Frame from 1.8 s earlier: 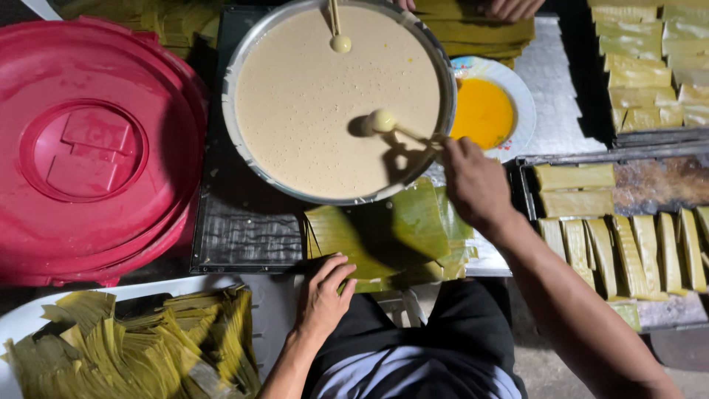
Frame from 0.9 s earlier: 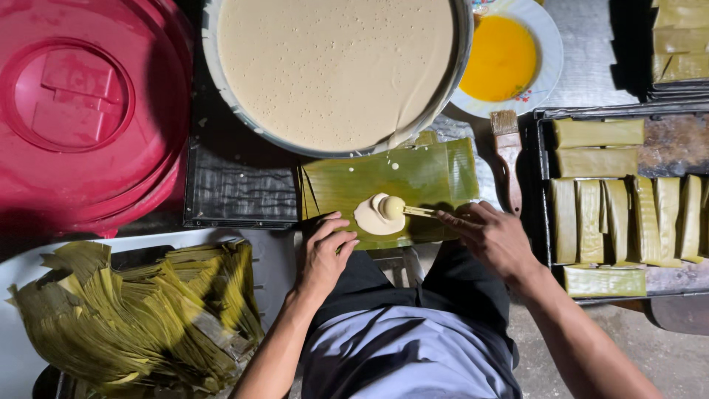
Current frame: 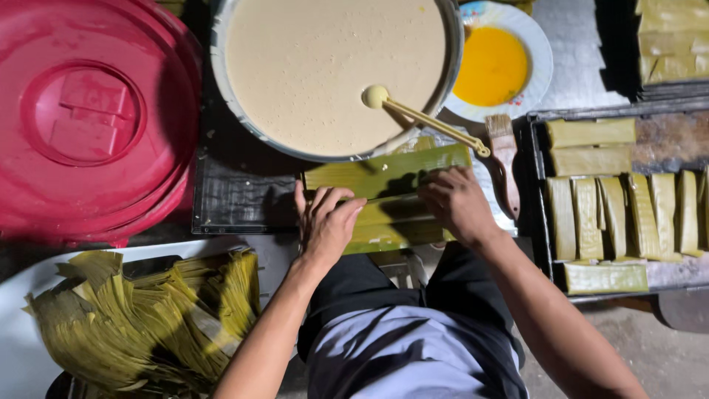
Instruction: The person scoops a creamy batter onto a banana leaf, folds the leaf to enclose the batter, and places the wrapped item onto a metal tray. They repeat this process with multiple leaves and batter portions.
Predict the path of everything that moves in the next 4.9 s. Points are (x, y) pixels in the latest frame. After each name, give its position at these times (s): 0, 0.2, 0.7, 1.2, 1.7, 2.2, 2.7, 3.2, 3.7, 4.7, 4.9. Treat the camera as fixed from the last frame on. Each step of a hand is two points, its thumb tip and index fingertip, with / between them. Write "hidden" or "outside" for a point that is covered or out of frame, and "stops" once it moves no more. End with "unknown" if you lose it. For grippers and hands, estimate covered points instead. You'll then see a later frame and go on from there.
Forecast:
wooden-handled pastry brush: (504, 161) (504, 161) (504, 161) (504, 161) (504, 161) (504, 161) (504, 161) (504, 161) (504, 161) (442, 195) (422, 220)
banana leaf wrapper: (385, 191) (391, 204) (394, 234) (411, 239) (399, 237) (423, 220) (679, 178) (678, 177) outside stops
torn banana leaf strip: hidden hidden hidden hidden hidden hidden hidden hidden (477, 198) (439, 298) hidden
left hand: (360, 215)/(362, 207) (364, 235)/(363, 225) (356, 224)/(353, 210) (396, 269)/(373, 224) (361, 245)/(370, 229) (366, 200)/(370, 194) (639, 181)/(637, 165) (661, 181)/(659, 167) (469, 245)/(470, 229) (351, 259)/(353, 251) (342, 260)/(345, 245)
right hand: (429, 210)/(418, 196) (432, 240)/(422, 207) (420, 258)/(433, 226) (449, 242)/(460, 213) (424, 255)/(423, 225) (495, 225)/(485, 214) outside outside (702, 199)/outside (465, 229)/(465, 220) (432, 246)/(422, 234)

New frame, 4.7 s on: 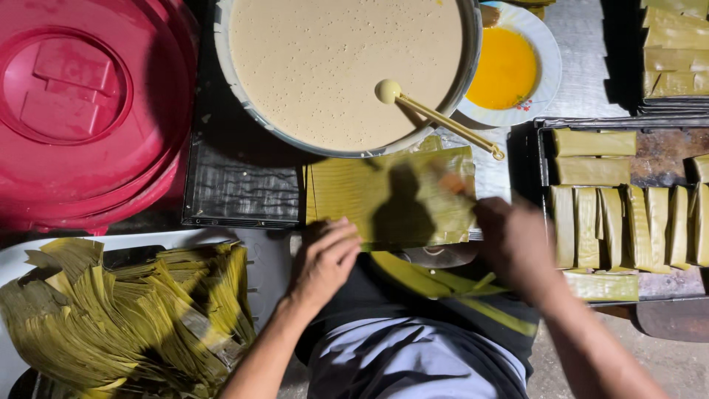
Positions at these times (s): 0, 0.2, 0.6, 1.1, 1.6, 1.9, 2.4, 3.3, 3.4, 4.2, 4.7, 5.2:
yellow plastic measuring spoon: (439, 119) (439, 119) (439, 119) (429, 102) (467, 125) (433, 212) (435, 150) (445, 123) stops
wooden-handled pastry brush: (456, 186) (433, 210) (532, 146) (522, 151) (513, 156) stops
banana leaf wrapper: (385, 202) (385, 202) (385, 202) (385, 202) (385, 202) (385, 202) (396, 204) (395, 204) (397, 202) (424, 198) (415, 203) (692, 191)
left hand: (360, 248)/(362, 240) (350, 249)/(354, 233) (348, 234)/(351, 225) (353, 238)/(352, 229) (354, 239)/(348, 231) (355, 240)/(349, 234) (354, 221)/(351, 216) (351, 216)/(344, 212) (347, 209)/(337, 197) (382, 246)/(379, 201) (380, 186)/(388, 182) (629, 188)/(630, 175)
right hand: (478, 220)/(478, 212) (442, 237)/(432, 225) (521, 180)/(525, 164) (471, 127)/(466, 104) (510, 132)/(502, 125) (470, 233)/(450, 213) (477, 187)/(457, 161) (427, 222)/(427, 187) (429, 224)/(432, 187) (465, 187)/(473, 173) (442, 211)/(439, 178) outside

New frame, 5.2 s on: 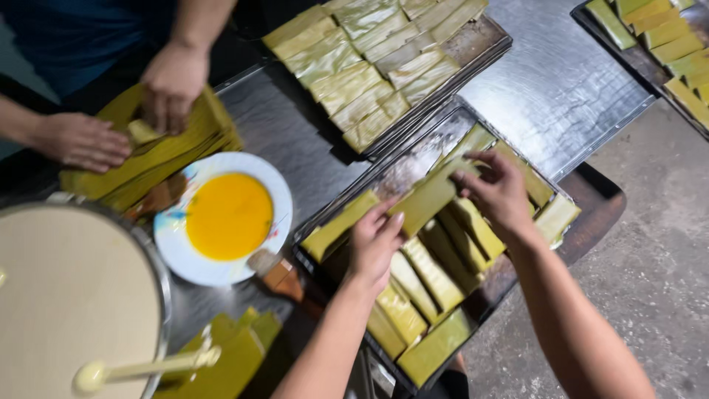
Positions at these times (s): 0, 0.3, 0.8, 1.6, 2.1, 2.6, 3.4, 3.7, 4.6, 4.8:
banana leaf wrapper: (474, 142) (474, 142) (474, 142) (474, 142) (474, 142) (460, 173) (580, 125) (592, 118) (633, 72) (633, 72)
banana leaf wrapper: (429, 197) (438, 150) (438, 148) (438, 148) (438, 148) (432, 167) (580, 117) (600, 108) (644, 61) (644, 61)
metal tray of leaf packets: (434, 238) (434, 238) (434, 238) (420, 236) (438, 222) (448, 221) (515, 142) (531, 130) (558, 94) (558, 94)
left hand: (397, 218)/(396, 201) (420, 171)/(413, 161) (393, 231)/(382, 217) (344, 377)/(331, 385) (371, 322)/(359, 323) (186, 146)/(197, 156) (382, 139)/(387, 157) (427, 93)/(413, 118) (454, 188)/(451, 174) (468, 295)/(459, 272)
right hand: (453, 175)/(459, 157) (461, 133)/(465, 123) (493, 133)/(495, 124) (506, 175)/(509, 186) (515, 164)/(511, 178) (500, 185)/(501, 205) (609, 227)/(573, 229) (614, 227)/(578, 221) (621, 214)/(591, 206) (632, 226)/(614, 231)

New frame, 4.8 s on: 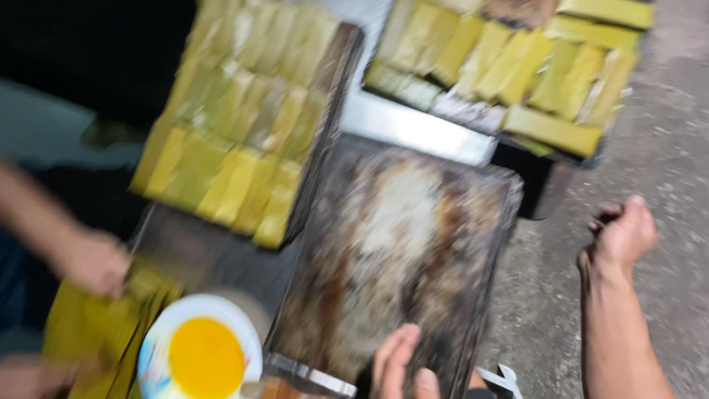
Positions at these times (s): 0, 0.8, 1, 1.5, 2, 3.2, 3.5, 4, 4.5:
wooden-handled pastry brush: (277, 389) (241, 350) (210, 370) outside (234, 375) stops
left hand: (424, 368)/(412, 342) outside outside outside outside outside outside outside outside
right hand: (635, 202)/(613, 209) (258, 363)/(251, 346) (238, 385)/(228, 366) outside outside outside outside outside outside

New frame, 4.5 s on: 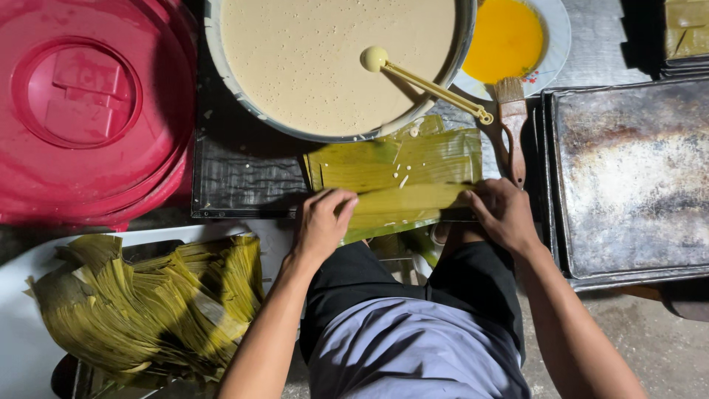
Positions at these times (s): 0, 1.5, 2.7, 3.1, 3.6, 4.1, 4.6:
banana leaf wrapper: (405, 199) (411, 201) (551, 200) (571, 191) (588, 185) (573, 190) (572, 201)
left hand: (355, 204)/(352, 198) (386, 205)/(365, 173) (534, 175)/(540, 159) (554, 174)/(560, 162) (576, 174)/(590, 142) (556, 184)/(568, 154) (351, 205)/(351, 195)
right hand: (466, 197)/(471, 190) (438, 209)/(444, 186) (565, 229)/(566, 211) (573, 222)/(588, 208) (588, 211)/(599, 200) (581, 220)/(593, 207) (493, 160)/(512, 124)

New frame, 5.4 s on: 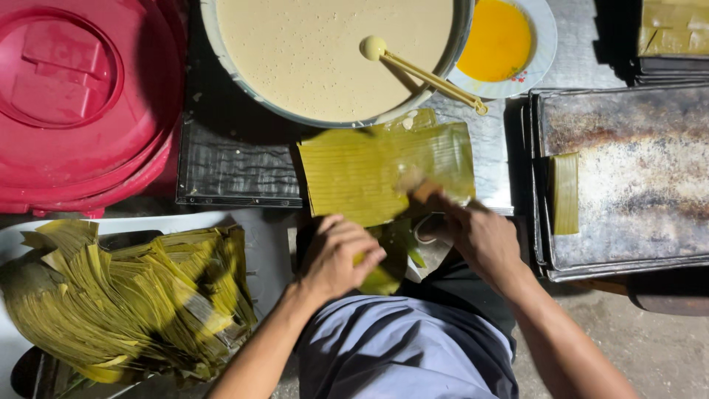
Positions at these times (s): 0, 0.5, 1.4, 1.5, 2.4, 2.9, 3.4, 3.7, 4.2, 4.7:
yellow plastic measuring spoon: (423, 75) (423, 75) (479, 80) (448, 134) (434, 80) (454, 90) stops
wooden-handled pastry brush: (432, 196) (525, 139) (510, 148) stops
banana leaf wrapper: (382, 172) (382, 172) (382, 172) (382, 172) (403, 174) (393, 187) (394, 188) (413, 189) (418, 184) (425, 199)
torn banana leaf piece: (379, 264) (406, 251) hidden hidden hidden hidden hidden hidden hidden hidden
left hand: (378, 248)/(375, 246) (350, 226)/(356, 214) (349, 217)/(347, 212) (349, 216)/(346, 211) (359, 169)/(352, 163) (358, 193)/(362, 185) (352, 179)/(337, 167) (382, 187)/(364, 158) (370, 214)/(388, 190) (402, 179)/(408, 174)
right hand: (440, 225)/(443, 200) (521, 167)/(527, 146) (514, 88)/(505, 80) (492, 140)/(479, 129) (466, 120)/(461, 100) (431, 192)/(422, 173) (425, 218)/(435, 178) (440, 198)/(444, 175) (453, 178)/(456, 163) (440, 218)/(437, 180)

